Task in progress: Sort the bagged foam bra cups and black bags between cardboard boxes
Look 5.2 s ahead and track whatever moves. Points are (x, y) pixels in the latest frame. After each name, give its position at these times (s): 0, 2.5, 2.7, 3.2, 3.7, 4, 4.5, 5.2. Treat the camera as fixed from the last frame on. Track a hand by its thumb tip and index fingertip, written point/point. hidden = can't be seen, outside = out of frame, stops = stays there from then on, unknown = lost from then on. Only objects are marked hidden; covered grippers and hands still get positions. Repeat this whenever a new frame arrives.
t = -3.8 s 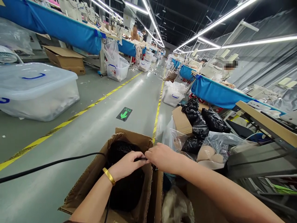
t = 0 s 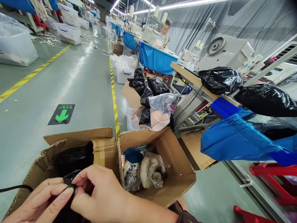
knotted black plastic bag: (72, 192) (109, 197) (109, 194) hidden hidden hidden hidden hidden
glossy oblong black bag: hidden outside outside outside outside (68, 213) (66, 210) (61, 205)
open cardboard box with torn flaps: (70, 170) (70, 215) (75, 208) (69, 209) (74, 203) (71, 202) (69, 206) (63, 212)
right hand: (68, 201)/(72, 189) (85, 194)/(87, 184) (91, 186)/(92, 182) unknown

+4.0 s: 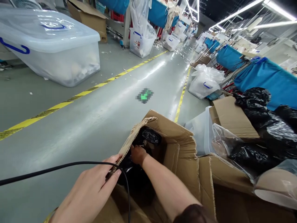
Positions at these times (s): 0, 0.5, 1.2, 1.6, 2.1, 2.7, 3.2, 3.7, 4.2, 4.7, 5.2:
glossy oblong black bag: (135, 172) (140, 171) (150, 169) outside (221, 198) stops
crumpled black bag with white label: (150, 136) (150, 136) (150, 136) (150, 136) (150, 136) (144, 140) (144, 151) (174, 175) (162, 164) hidden hidden
open cardboard box with torn flaps: (148, 170) (148, 172) (147, 178) (151, 177) (154, 175) (147, 174) (149, 178) (149, 167) (149, 167) (149, 167) (154, 168)

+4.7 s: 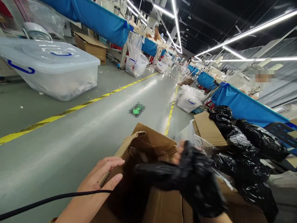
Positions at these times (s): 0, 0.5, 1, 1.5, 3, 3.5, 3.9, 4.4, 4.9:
open cardboard box with torn flaps: (139, 177) (141, 177) (143, 181) (144, 175) (150, 166) stops
bra cups with white wrapping: hidden hidden hidden hidden (150, 149) outside outside outside outside
left hand: (121, 172)/(124, 164) (112, 175)/(121, 166) (115, 179)/(125, 167) (114, 178)/(126, 166) unknown

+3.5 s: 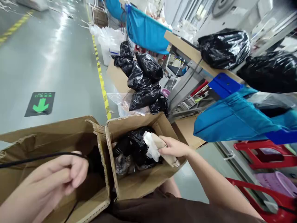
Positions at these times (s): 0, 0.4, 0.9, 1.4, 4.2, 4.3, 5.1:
bra cups with white wrapping: (159, 148) (154, 152) (153, 146) (151, 137) hidden hidden hidden
translucent bag of cream bra cups: hidden hidden hidden (155, 159) hidden hidden (121, 179)
single beige foam bra cup: hidden hidden hidden hidden (53, 180) (46, 182) (130, 147)
right hand: (159, 151)/(157, 146) (152, 155)/(151, 150) (151, 145)/(151, 142) (151, 137)/(150, 134) (47, 184)/(50, 176) (40, 184)/(45, 175) (127, 142)/(127, 143)

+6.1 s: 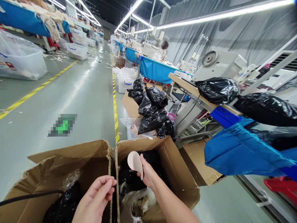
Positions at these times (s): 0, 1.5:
single beige foam bra cup: (135, 163) (128, 185)
left hand: (114, 179)/(113, 177) (122, 176)/(124, 167)
right hand: (139, 153)/(134, 159) (144, 187)/(137, 182)

